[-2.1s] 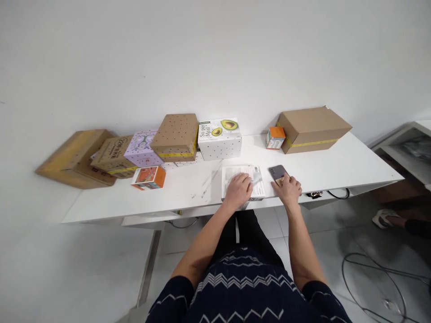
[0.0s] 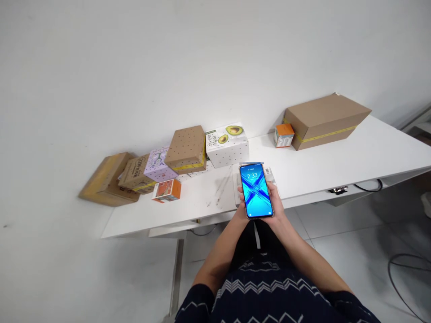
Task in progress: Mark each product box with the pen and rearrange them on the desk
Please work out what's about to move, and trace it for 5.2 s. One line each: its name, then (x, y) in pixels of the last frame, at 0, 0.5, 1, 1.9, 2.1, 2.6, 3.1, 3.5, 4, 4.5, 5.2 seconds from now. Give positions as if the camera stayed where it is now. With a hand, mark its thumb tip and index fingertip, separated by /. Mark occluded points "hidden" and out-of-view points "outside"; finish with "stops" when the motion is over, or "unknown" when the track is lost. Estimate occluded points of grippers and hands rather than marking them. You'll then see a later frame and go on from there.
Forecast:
smartphone with picture case: (256, 190) (290, 177) (300, 175) (306, 179) stops
white and brown Super Meal box: (238, 187) (238, 187) (256, 188) (244, 184) (263, 163) (265, 135) stops
large white avocado Super Meal box: (227, 144) (227, 144) (227, 144) (227, 144) (227, 144) (227, 144) (229, 148) (240, 174) (238, 177) (237, 177) (241, 179)
right hand: (264, 181)/(246, 180) (298, 172)/(282, 167) (294, 177)/(299, 169) (261, 195)/(254, 176) (274, 176)/(282, 157) (268, 138)/(277, 128) (249, 145)/(247, 149) (269, 171)/(265, 172) (268, 186)/(264, 182) (265, 173)/(262, 171) (273, 195)/(268, 188)

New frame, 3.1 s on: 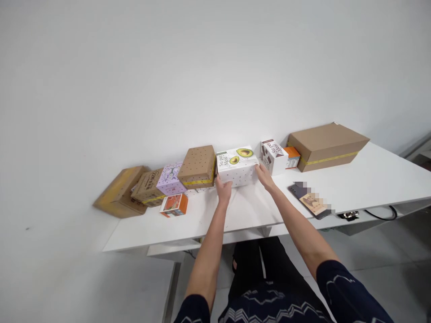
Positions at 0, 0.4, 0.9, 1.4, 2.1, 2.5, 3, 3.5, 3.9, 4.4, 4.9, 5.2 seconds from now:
black pen: (283, 195) (283, 195) (283, 195) (283, 195) (283, 195) (283, 195) (283, 195) (283, 195) (289, 187) (296, 177) (264, 166) (270, 164)
large white avocado Super Meal box: (238, 166) (248, 192) (246, 194) (246, 194) (248, 197) (249, 197) (248, 198) (250, 193) stops
left hand: (231, 183)/(222, 175) (223, 200)/(226, 197) (223, 214)/(222, 208) (217, 201)/(220, 198) (224, 220)/(226, 217) (216, 208)/(218, 203) (228, 214)/(224, 201) (218, 214)/(220, 209) (254, 204)/(259, 196) (264, 198)/(260, 192) (256, 190)/(257, 187) (256, 190)/(258, 187)
right hand: (257, 164)/(254, 168) (276, 190)/(272, 191) (275, 205)/(271, 201) (273, 192)/(269, 190) (280, 215)/(275, 208) (281, 209)/(275, 206) (278, 201)/(271, 198) (281, 207)/(281, 200) (281, 205)/(277, 201) (294, 173)/(297, 176) (258, 166)/(259, 165) (261, 163)/(259, 166)

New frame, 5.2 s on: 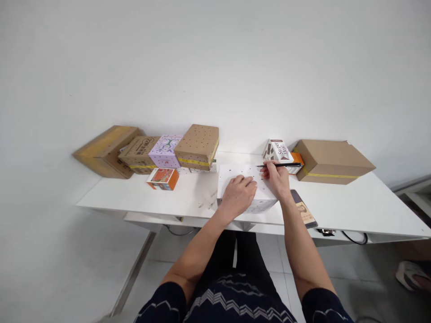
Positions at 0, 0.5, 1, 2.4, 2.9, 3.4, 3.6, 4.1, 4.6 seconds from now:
black pen: (280, 165) (278, 164) (277, 164) (270, 214) (270, 214) hidden hidden hidden hidden
smartphone with picture case: (304, 210) (304, 210) (304, 210) (297, 203) (300, 211) (282, 199) (270, 190) (268, 185) (263, 183)
large white avocado Super Meal box: (246, 187) (247, 187) (247, 187) (249, 187) (249, 188) (241, 186) (237, 182) stops
left hand: (255, 187)/(257, 185) (255, 188)/(256, 185) (255, 187)/(256, 185) (256, 187)/(257, 184) (255, 187)/(256, 185) (253, 191)/(256, 187) (250, 194)/(255, 189) (238, 186)/(248, 184) (243, 182)/(246, 183)
right hand: (268, 162)/(264, 164) (263, 162)/(263, 166) (263, 163)/(262, 166) (286, 205)/(299, 196) (297, 207)/(301, 202) (292, 187)/(264, 183) (279, 178)/(253, 179) (275, 175)/(251, 176) (272, 176)/(252, 173)

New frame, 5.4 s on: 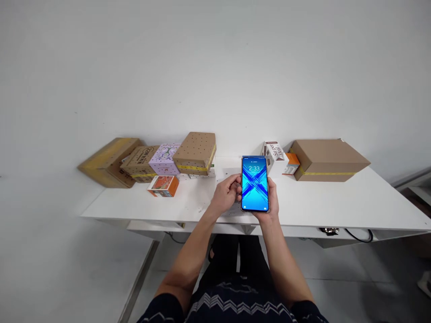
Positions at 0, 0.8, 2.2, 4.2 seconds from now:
smartphone with picture case: (255, 183) (255, 184) (297, 207) (297, 207)
large white avocado Super Meal box: (232, 184) (232, 184) (235, 178) (255, 154)
left hand: (237, 187)/(244, 182) (236, 187)/(245, 180) (232, 188)/(236, 174) unknown
right hand: (265, 177)/(245, 174) (267, 178)/(247, 175) (262, 204)/(262, 199) (265, 206)/(262, 198)

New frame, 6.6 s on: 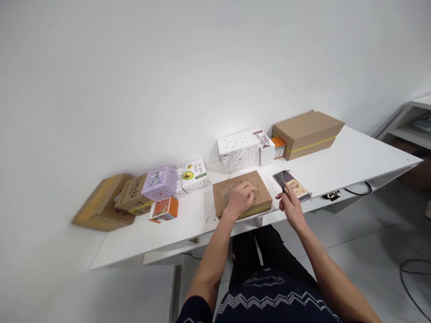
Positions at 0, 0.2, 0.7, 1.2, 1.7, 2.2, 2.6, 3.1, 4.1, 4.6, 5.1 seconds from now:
black pen: (283, 184) (287, 182) (258, 167) (255, 171) (255, 171) (255, 171) (254, 172) (259, 168) hidden hidden hidden
left hand: (249, 192)/(256, 193) (250, 193)/(257, 193) (265, 204)/(256, 206) (264, 198)/(256, 202) (266, 204)/(257, 204) (267, 204)/(257, 205) (267, 204)/(258, 205) (267, 203)/(257, 204) (246, 197)/(242, 206) (230, 202)/(230, 198) (230, 201)/(230, 198)
right hand: (282, 192)/(283, 180) (287, 182)/(281, 174) (256, 157)/(249, 167) (243, 171)/(242, 173) (242, 174)/(243, 177) (242, 176)/(243, 178) (242, 176)/(243, 178) (246, 168)/(248, 172) (276, 191)/(268, 185) (283, 190)/(292, 180) (285, 188)/(291, 180)

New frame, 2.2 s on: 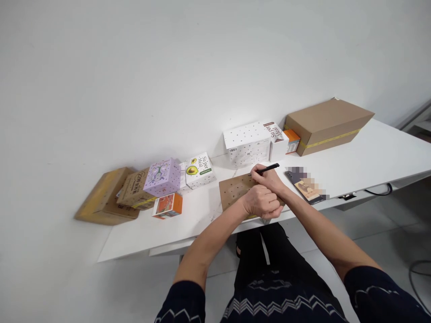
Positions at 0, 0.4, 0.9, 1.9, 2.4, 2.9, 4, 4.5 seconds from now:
smartphone with picture case: (305, 185) (305, 185) (305, 185) (305, 185) (301, 181) (300, 181) (265, 207) (261, 208)
dotted brown cardboard box with yellow tape: (248, 196) (248, 197) (247, 196) (254, 195) (252, 195) (253, 195) (253, 186) (252, 188)
left hand: (282, 207)/(270, 207) (282, 208)/(270, 207) (282, 207)/(270, 207) (259, 200)/(254, 210) (239, 202)/(239, 199) (239, 201)/(239, 198) (239, 200)/(239, 195) (238, 200)/(240, 194)
right hand: (253, 174)/(254, 176) (253, 174)/(254, 177) (258, 166)/(259, 170) (288, 191)/(280, 184) (295, 189)/(306, 178) (298, 187)/(305, 178) (270, 196)/(250, 197) (266, 195)/(248, 196)

